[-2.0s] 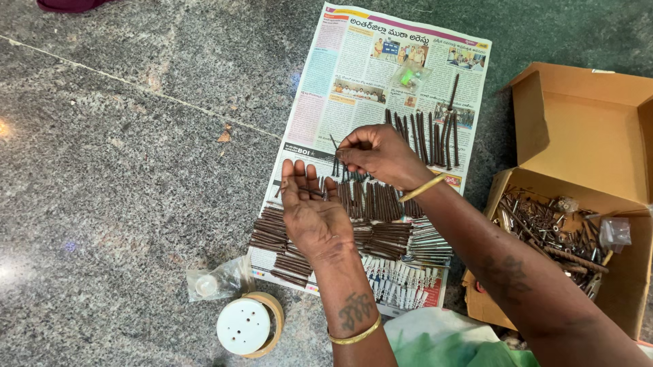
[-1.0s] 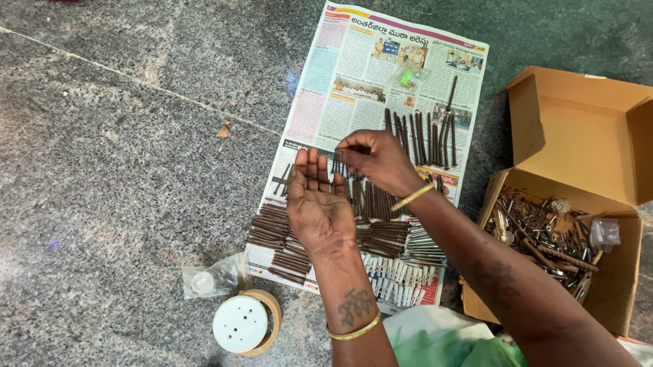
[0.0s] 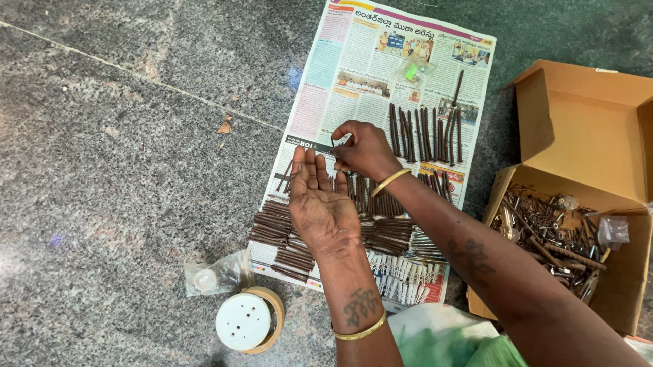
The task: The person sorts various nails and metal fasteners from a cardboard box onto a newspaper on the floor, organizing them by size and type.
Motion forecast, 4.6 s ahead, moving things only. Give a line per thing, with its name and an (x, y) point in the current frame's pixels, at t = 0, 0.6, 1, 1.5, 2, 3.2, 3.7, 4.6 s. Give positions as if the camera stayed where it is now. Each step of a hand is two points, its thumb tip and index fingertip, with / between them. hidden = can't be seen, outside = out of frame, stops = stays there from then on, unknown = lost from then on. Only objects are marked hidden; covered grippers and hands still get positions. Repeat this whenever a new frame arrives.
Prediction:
thin black screw: (334, 146) (335, 163) hidden hidden hidden hidden hidden hidden
thick rusty rod: (575, 257) (575, 257) hidden hidden hidden hidden (546, 243) hidden
left hand: (298, 170)/(301, 151) (297, 170)/(302, 153) (333, 168)/(338, 154) (522, 220)/(527, 212) (517, 218)/(514, 211) (547, 285)/(545, 274) (564, 279)/(556, 254) (582, 276)/(570, 254)
right hand: (335, 151)/(334, 140) (332, 155)/(338, 146) (463, 156)/(463, 146) (563, 231)/(562, 221) (550, 240)/(561, 235) (607, 250)/(599, 233) (596, 262)/(590, 254) outside

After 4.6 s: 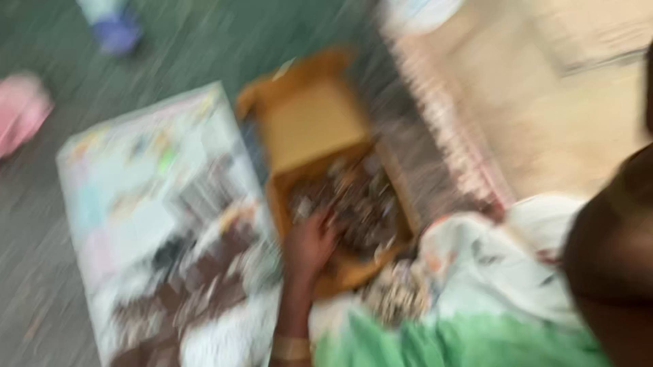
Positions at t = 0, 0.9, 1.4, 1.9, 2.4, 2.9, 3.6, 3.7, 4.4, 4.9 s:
left hand: (338, 221)/(330, 208) (316, 207)/(314, 199) (335, 220)/(332, 224) (337, 222)/(332, 218) (329, 227)/(332, 217) (335, 224)/(329, 215) (330, 222)/(335, 229) (331, 224)/(332, 226) (333, 228)/(340, 225) (328, 236)/(332, 232)
right hand: (500, 90)/(480, 105) (479, 130)/(478, 114) (352, 201)/(347, 197) (359, 195)/(359, 189) (364, 181)/(359, 165) (362, 182)/(351, 180) (375, 188)/(372, 185) (376, 193)/(373, 192) (366, 197)/(369, 191) (357, 192)/(353, 193)

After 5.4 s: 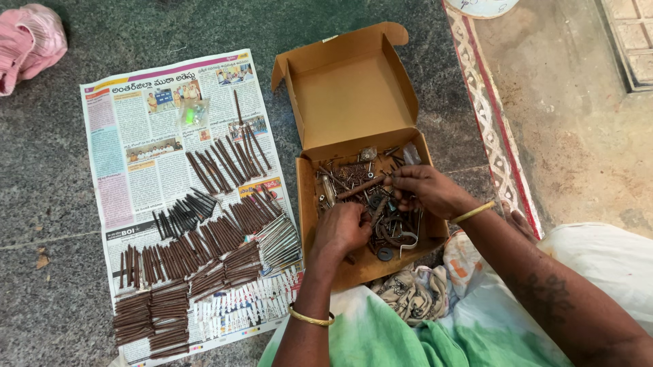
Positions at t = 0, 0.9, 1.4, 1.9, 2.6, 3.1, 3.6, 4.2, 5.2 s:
left hand: (365, 231)/(363, 227) (338, 181)/(360, 187) (359, 193)/(369, 195) (369, 205)/(365, 205) (365, 229)/(349, 229) (359, 216)/(366, 219) (360, 227)/(365, 231) (359, 219)/(365, 217) (351, 190)/(358, 184)
right hand: (398, 178)/(390, 185) (377, 194)/(376, 179) (387, 188)/(392, 182) (400, 205)/(405, 202) (399, 199)/(389, 193) (402, 181)/(400, 183) (390, 200)/(387, 195) (389, 187)/(385, 172) (397, 234)/(388, 228)

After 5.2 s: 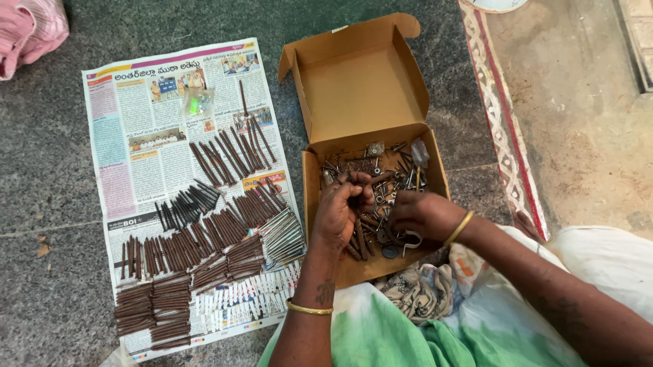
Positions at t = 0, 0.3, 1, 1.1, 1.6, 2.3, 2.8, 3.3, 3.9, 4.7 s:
left hand: (357, 185)/(365, 179) (345, 174)/(364, 177) (355, 175)/(370, 185) (359, 176)/(373, 181) (360, 180)/(372, 186) (355, 174)/(368, 181) (357, 174)/(370, 183) (381, 186)/(390, 192) (359, 177)/(369, 185) (345, 169)/(365, 176)
right hand: (402, 231)/(393, 224) (404, 178)/(396, 180) (424, 195)/(412, 191) (431, 214)/(415, 198) (426, 195)/(413, 187) (427, 219)/(407, 203) (435, 220)/(414, 209) (420, 207)/(395, 200) (420, 214)/(414, 208) (412, 158)/(411, 147)

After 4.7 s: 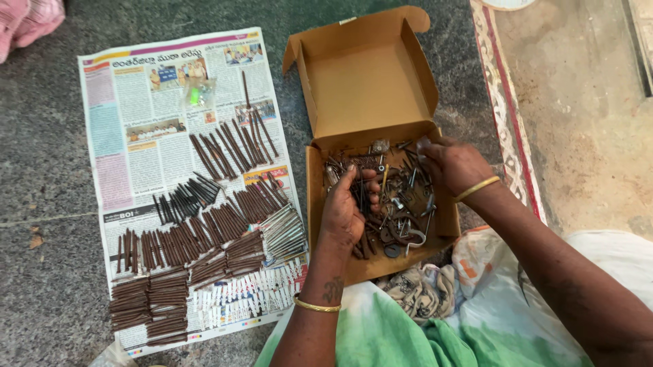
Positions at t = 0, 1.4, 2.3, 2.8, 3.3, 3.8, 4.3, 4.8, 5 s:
bunch of black screws: (358, 191) (347, 189) (356, 191) (345, 189) (349, 192) (354, 188) (344, 187) (350, 189) (344, 189)
left hand: (349, 168)/(369, 175) (339, 166)/(355, 171) (342, 171)/(363, 173) (334, 169)/(348, 169) (340, 168)/(354, 170) (342, 167)/(359, 169) (330, 165)/(347, 166) (335, 166)/(352, 166) (332, 164)/(347, 164)
right hand: (418, 159)/(416, 146) (400, 168)/(406, 160) (377, 195)/(376, 185) (374, 156)/(369, 151) (385, 155)/(387, 153) (436, 188)/(435, 179) (423, 184)/(424, 180) (372, 195)/(373, 185) (378, 221)/(376, 215)

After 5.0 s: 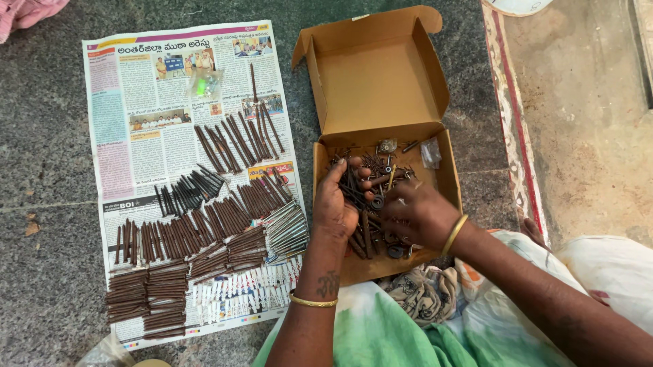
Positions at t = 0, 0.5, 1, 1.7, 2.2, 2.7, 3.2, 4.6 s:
bunch of black screws: (351, 188) (343, 186) (338, 186) (333, 186) (337, 185) (337, 185) (336, 184) (302, 237)
left hand: (340, 162)/(356, 162) (332, 161)/(346, 161) (327, 159)/(341, 160) (321, 160)/(338, 159) (322, 159)/(340, 159) (318, 160)/(341, 158) (317, 159)/(339, 157) (277, 218)/(303, 211)
right hand: (386, 221)/(384, 214) (420, 186)/(417, 179) (352, 255)/(344, 240) (403, 212)/(397, 195) (394, 195)/(410, 160) (371, 230)/(363, 195) (432, 176)/(422, 139) (402, 179)/(397, 165)

